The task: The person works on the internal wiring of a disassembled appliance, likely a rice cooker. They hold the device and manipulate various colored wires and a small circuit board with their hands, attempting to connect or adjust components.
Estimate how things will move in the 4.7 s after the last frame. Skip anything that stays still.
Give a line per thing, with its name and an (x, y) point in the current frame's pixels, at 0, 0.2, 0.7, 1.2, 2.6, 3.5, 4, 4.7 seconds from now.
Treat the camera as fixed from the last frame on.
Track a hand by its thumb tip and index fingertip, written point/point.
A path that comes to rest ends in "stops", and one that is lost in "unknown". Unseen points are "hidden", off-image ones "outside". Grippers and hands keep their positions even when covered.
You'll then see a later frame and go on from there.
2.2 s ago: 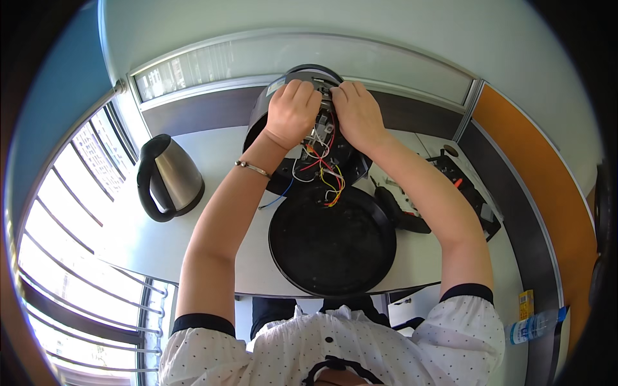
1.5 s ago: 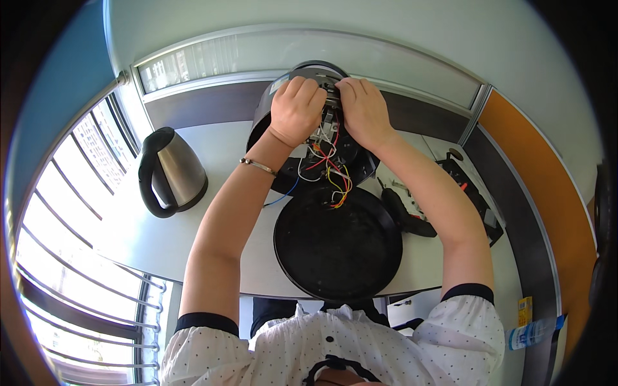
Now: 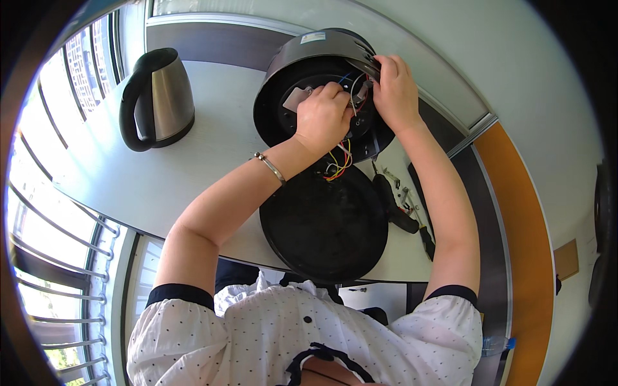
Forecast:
rice cooker body with wiring: (323, 96) (323, 96) (323, 95) (322, 100) (328, 106) (341, 107) (338, 105) (337, 105)
left hand: (350, 110)/(348, 100) (351, 106)/(347, 96) (352, 103)/(353, 90) (357, 108)/(359, 96) (368, 109)/(372, 103) (364, 117)/(367, 115) (365, 108)/(364, 109) (367, 106)/(365, 105)
right hand: (376, 78)/(377, 57) (379, 79)/(377, 57) (379, 79)/(379, 58) (386, 90)/(390, 69) (397, 98)/(412, 86) (402, 95)/(418, 87) (399, 95)/(414, 85) (397, 95)/(411, 87)

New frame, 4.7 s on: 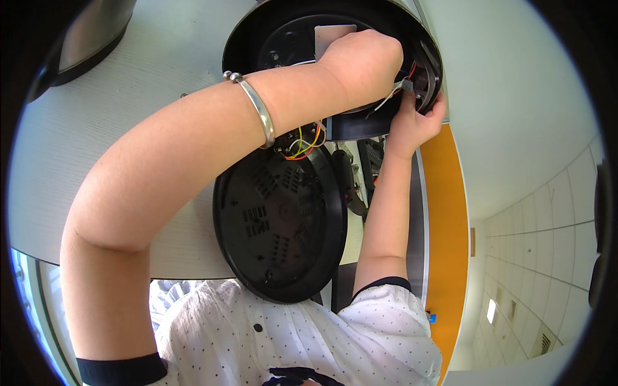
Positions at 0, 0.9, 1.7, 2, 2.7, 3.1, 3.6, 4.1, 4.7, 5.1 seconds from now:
rice cooker body with wiring: (331, 60) (328, 54) (323, 49) (325, 48) (326, 50) (328, 48) (326, 47) (324, 47) stops
left hand: (379, 83)/(376, 80) (389, 79)/(380, 80) (390, 75)/(382, 72) (386, 74)/(384, 70) (392, 74)/(385, 70) (391, 77)/(390, 73) (388, 75)/(389, 71) (390, 76)/(387, 71) (386, 75)/(384, 67) (372, 82)/(377, 76)
right hand: (407, 82)/(426, 83) (404, 80)/(426, 78) (405, 74)/(426, 67) (402, 73)/(424, 66) (406, 69)/(423, 61) (410, 71)/(425, 62) (409, 69)/(426, 59) (409, 69)/(426, 57) (406, 72)/(422, 61) (390, 85)/(412, 75)

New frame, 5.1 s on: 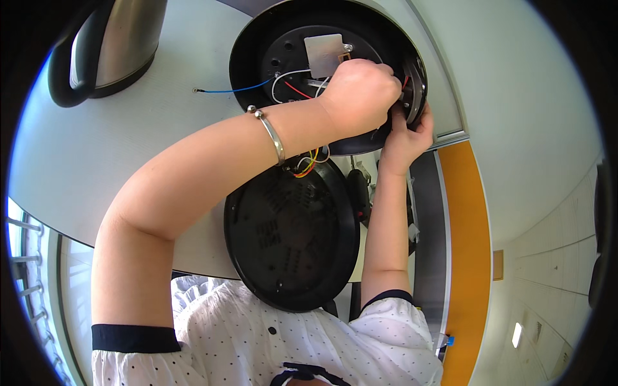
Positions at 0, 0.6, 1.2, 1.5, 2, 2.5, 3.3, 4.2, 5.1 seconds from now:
rice cooker body with wiring: (327, 71) (326, 70) (334, 66) (332, 67) (358, 66) (357, 70) (366, 79) (378, 103) (343, 87)
left hand: (375, 101)/(380, 95) (374, 101)/(373, 95) (362, 93)/(379, 84) (402, 91)/(432, 97) (389, 91)/(413, 95) (341, 93)/(366, 79) (351, 111)/(362, 104) (359, 126)/(370, 119) (280, 77)/(265, 15)
right hand: (394, 103)/(414, 91) (378, 111)/(403, 100) (379, 109)/(405, 99) (377, 107)/(403, 98) (370, 110)/(404, 97) (371, 112)/(405, 97) (377, 122)/(410, 117) (380, 132)/(413, 133) (377, 126)/(404, 124)

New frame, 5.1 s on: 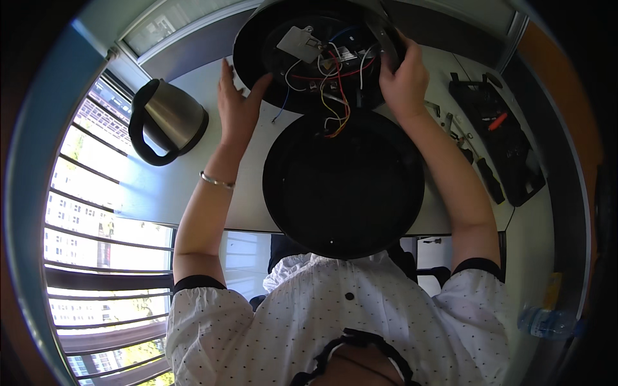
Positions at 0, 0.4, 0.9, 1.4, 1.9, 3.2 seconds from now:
rice cooker body with wiring: (317, 50) (299, 56) (304, 49) (319, 47) (329, 47) (334, 49)
left hand: (268, 81)/(226, 61) (229, 89)/(220, 71) (378, 80)/(366, 76) (355, 76)/(359, 74) (357, 61)/(367, 59) (350, 58)/(355, 60)
right hand: (383, 54)/(399, 34) (374, 76)/(393, 48) (371, 89)/(391, 62) (357, 104)/(387, 70) (364, 105)/(393, 67) (376, 83)/(389, 58)

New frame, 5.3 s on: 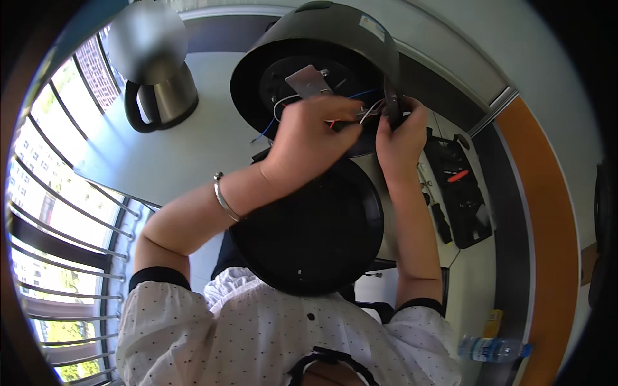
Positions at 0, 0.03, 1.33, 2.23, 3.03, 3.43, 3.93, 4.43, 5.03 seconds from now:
rice cooker body with wiring: (317, 79) (317, 80) (324, 92) (318, 84) (316, 77) (317, 75) (315, 73) (317, 73) (320, 73)
small square circuit board: (309, 83) (309, 83) (309, 83) (313, 87) (321, 85) (320, 76) (316, 75) (315, 82) (313, 82)
left hand: (356, 126)/(358, 100) (349, 124)/(350, 97) (373, 125)/(384, 116) (320, 116)/(332, 68) (343, 104)/(332, 49) (336, 86)/(327, 41) (338, 88)/(323, 41) (336, 99)/(333, 67) (322, 80)/(319, 73)
right hand: (384, 113)/(402, 99) (385, 113)/(404, 100) (387, 111)/(412, 103) (397, 114)/(412, 106) (392, 111)/(405, 101) (392, 110)/(404, 99) (389, 106)/(401, 95) stops

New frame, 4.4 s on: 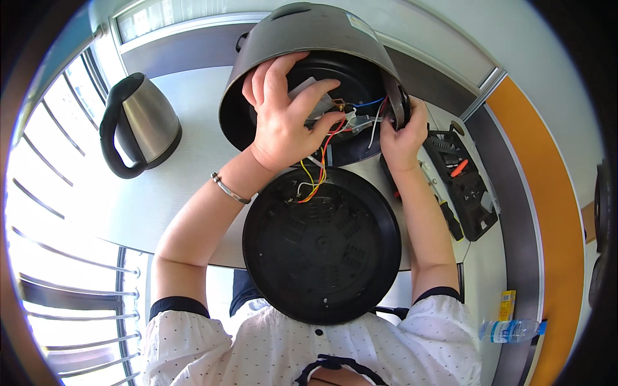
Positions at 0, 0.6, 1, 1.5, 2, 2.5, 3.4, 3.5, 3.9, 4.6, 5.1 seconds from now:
left hand: (337, 114)/(333, 81) (320, 94)/(317, 88) (318, 87)/(313, 82) (316, 89)/(322, 79) (314, 90)/(325, 82) (318, 94)/(324, 80) (321, 85)/(315, 52) stops

